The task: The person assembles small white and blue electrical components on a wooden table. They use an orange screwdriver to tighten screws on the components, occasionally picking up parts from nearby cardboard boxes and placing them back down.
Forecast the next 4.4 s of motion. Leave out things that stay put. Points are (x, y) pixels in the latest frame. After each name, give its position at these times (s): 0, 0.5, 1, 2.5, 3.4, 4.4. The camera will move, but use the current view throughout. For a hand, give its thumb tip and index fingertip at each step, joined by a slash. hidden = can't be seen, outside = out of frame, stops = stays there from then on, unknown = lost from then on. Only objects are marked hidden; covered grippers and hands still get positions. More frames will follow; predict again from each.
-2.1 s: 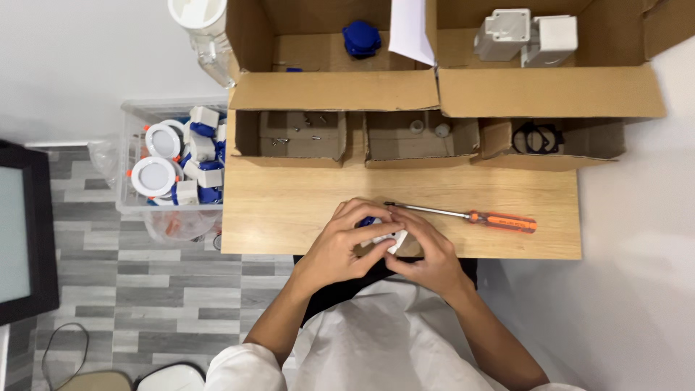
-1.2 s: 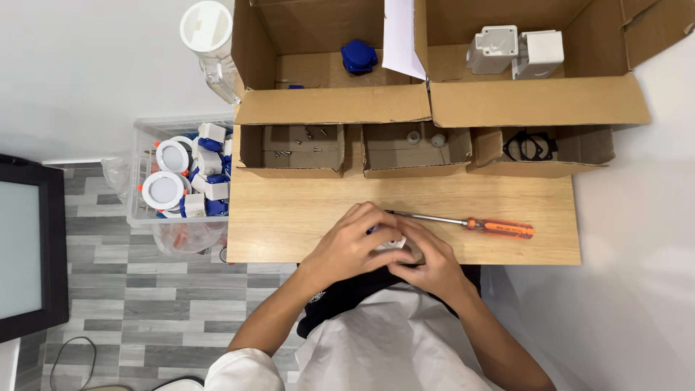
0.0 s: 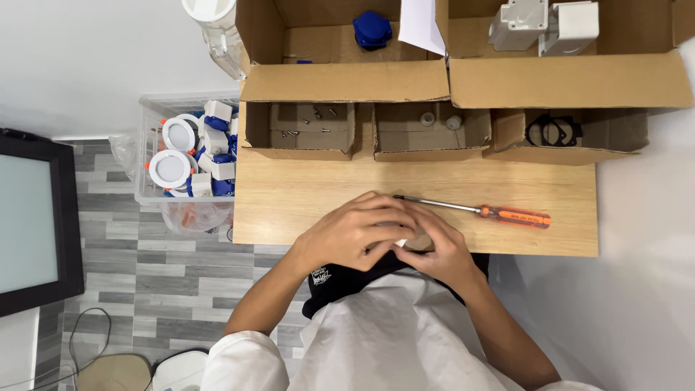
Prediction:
white and blue socket box: (402, 239) (401, 239) (400, 237) (379, 217) (387, 209) (387, 210)
orange-handled screwdriver: (484, 211) (484, 211) (484, 211) (484, 213) (510, 239) (496, 240)
left hand: (405, 239)/(418, 239) (407, 242)/(419, 238) (404, 240)/(420, 231) (361, 233)/(398, 225) (404, 228)/(383, 197) (405, 228)/(384, 197)
right hand: (388, 240)/(401, 210) (389, 240)/(402, 211) (391, 239)/(403, 214) (497, 226)/(506, 215) (556, 246)/(552, 238) (520, 256)/(526, 241)

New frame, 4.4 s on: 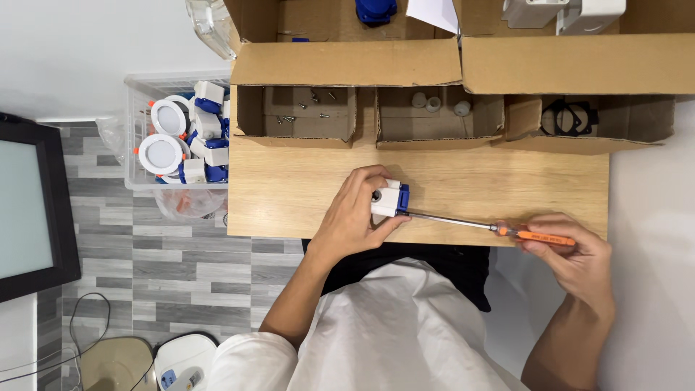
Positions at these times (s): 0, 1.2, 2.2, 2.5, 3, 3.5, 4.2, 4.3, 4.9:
right hand: (526, 246)/(534, 230) (526, 246)/(528, 236) (527, 240)/(532, 230) (526, 246)/(527, 219) (518, 252)/(531, 224) (527, 249)/(540, 240) (526, 254)/(540, 244) (534, 247)/(535, 226) (522, 254)/(533, 226)

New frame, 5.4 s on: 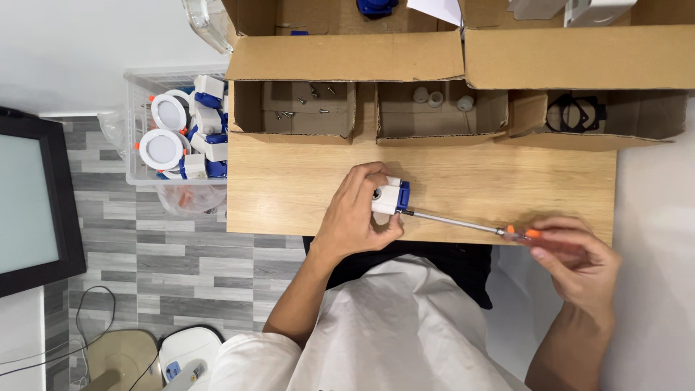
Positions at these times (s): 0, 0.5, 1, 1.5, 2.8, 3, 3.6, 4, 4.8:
orange-handled screwdriver: (508, 232) (512, 237) (531, 233) (538, 210) (517, 227) (514, 232) (513, 230) (512, 232) (512, 236)
left hand: (397, 215)/(386, 184) (403, 211)/(387, 182) (385, 196)/(384, 190) (374, 181)/(360, 172) (416, 219)/(412, 195) stops
right hand: (532, 251)/(542, 236) (542, 244)/(543, 235) (559, 239)/(562, 232) (576, 236)/(574, 218) (569, 237)/(561, 228) (565, 237)/(544, 220) (552, 247)/(544, 227) (540, 248)/(544, 235) (550, 231)/(537, 230)

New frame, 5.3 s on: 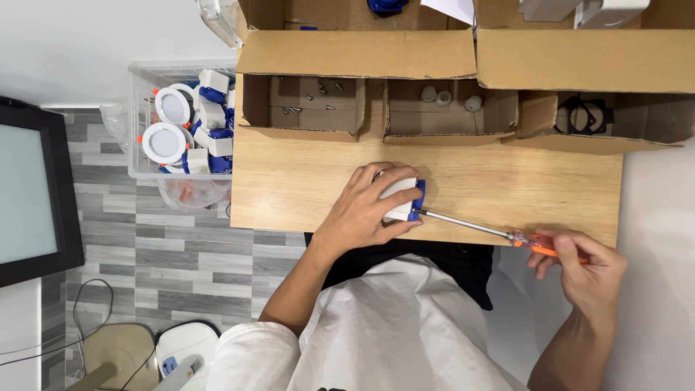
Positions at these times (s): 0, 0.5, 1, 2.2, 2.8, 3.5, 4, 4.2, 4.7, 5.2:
orange-handled screwdriver: (517, 238) (518, 238) (518, 238) (520, 237) (521, 236) (546, 237) (550, 229) (551, 227) (547, 227) (528, 235)
small metal screw: hidden hidden hidden (417, 210) (417, 211) (384, 164) hidden hidden hidden hidden
left hand: (422, 220)/(418, 195) (423, 220)/(418, 195) (413, 212)/(420, 195) (412, 208)/(421, 192) (414, 210)/(420, 194) (378, 170)/(380, 170) (374, 163)/(357, 164) (428, 224)/(412, 173) (425, 215)/(419, 183) (424, 219)/(420, 202)
right hand: (558, 234)/(540, 232) (559, 237)/(543, 231) (561, 246)/(545, 231) (557, 237)/(549, 234) (544, 249)/(552, 238) (569, 255)/(582, 247) (576, 255)/(582, 241) (585, 248)/(586, 236) (606, 243)/(590, 233) (584, 248)/(573, 236)

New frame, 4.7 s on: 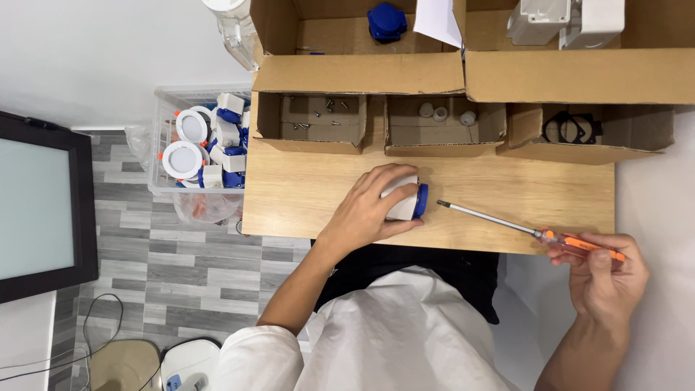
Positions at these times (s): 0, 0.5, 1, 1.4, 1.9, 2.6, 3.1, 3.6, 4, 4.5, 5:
orange-handled screwdriver: (544, 235) (526, 242) (520, 245) stops
left hand: (424, 220)/(417, 189) (422, 223)/(418, 207) (419, 222)/(423, 208) stops
right hand: (601, 249)/(587, 241) (580, 254)/(569, 243) (572, 248)/(557, 246) (548, 256)/(540, 241) (563, 265)/(544, 238) (554, 245)/(540, 243) (551, 246)/(537, 235) (552, 248)/(541, 238) (541, 261)/(549, 245) stops

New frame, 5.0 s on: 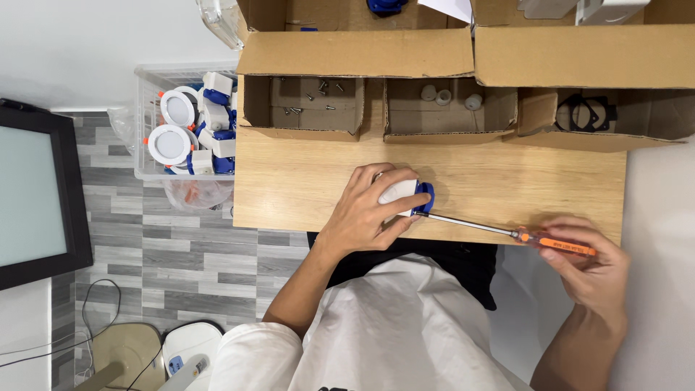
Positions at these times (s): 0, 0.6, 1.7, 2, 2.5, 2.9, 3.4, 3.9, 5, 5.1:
white and blue socket box: (406, 198) (407, 197) (406, 198) (405, 198) (404, 198) (401, 200) (400, 175) (398, 181) (400, 198) (400, 199)
orange-handled screwdriver: (522, 236) (519, 238) (522, 237) (521, 238) (528, 238) (532, 247) (549, 246) (553, 233) (534, 231) (531, 230)
left hand: (412, 211)/(427, 199) (413, 213)/(427, 198) (409, 214)/(425, 197) (409, 212)/(424, 197) (412, 210)/(424, 198) (409, 213)/(416, 213) (418, 210)/(412, 207) (334, 113)/(311, 115) (416, 212)/(415, 197) (416, 212)/(415, 199)
right hand: (542, 252)/(551, 232) (561, 238)/(541, 228) (551, 243)/(555, 231) (555, 243)/(551, 230) (554, 252)/(563, 241) (554, 268)/(568, 262) (573, 262)/(586, 263) (575, 255)/(590, 248) (579, 241)/(581, 231) (576, 241)/(577, 230)

